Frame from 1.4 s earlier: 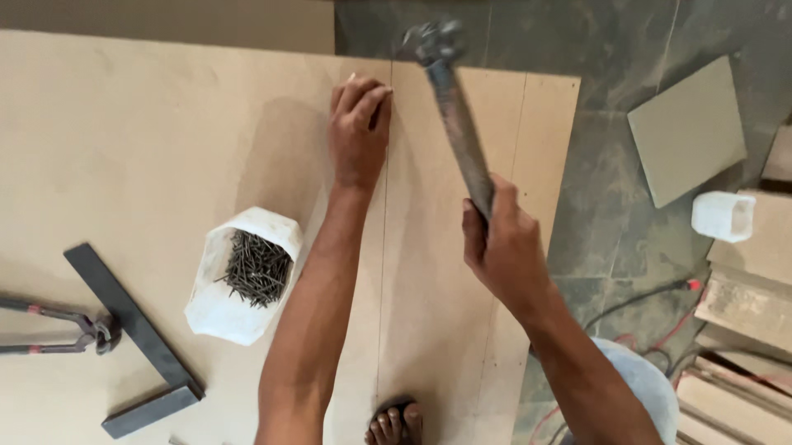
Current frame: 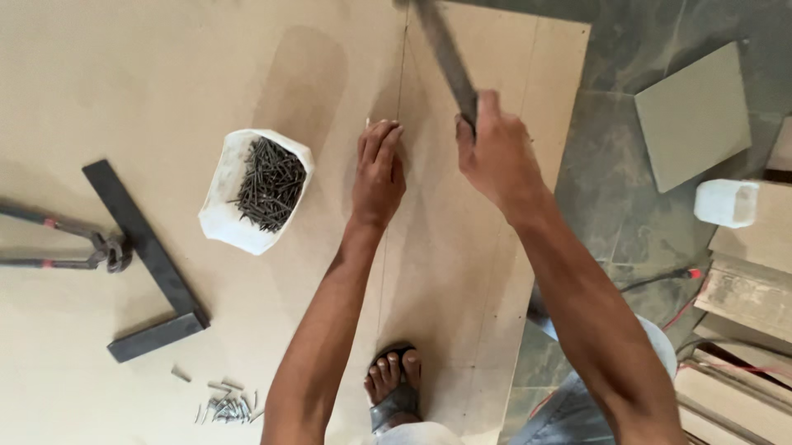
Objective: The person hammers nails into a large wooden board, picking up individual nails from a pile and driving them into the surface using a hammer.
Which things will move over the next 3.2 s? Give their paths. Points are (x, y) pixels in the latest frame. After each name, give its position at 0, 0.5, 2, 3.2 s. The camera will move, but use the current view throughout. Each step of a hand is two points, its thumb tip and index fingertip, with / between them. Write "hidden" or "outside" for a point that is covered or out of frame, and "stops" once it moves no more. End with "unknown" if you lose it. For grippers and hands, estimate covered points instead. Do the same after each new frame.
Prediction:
metal hammer: (450, 64) (503, 69) (457, 82) (462, 134)
left hand: (394, 151)/(401, 127) (389, 153)/(397, 128) (389, 151)/(398, 128) (367, 39)/outside
right hand: (461, 117)/(479, 106) (475, 125)/(494, 112) (454, 133)/(471, 118) (488, 146)/(489, 146)

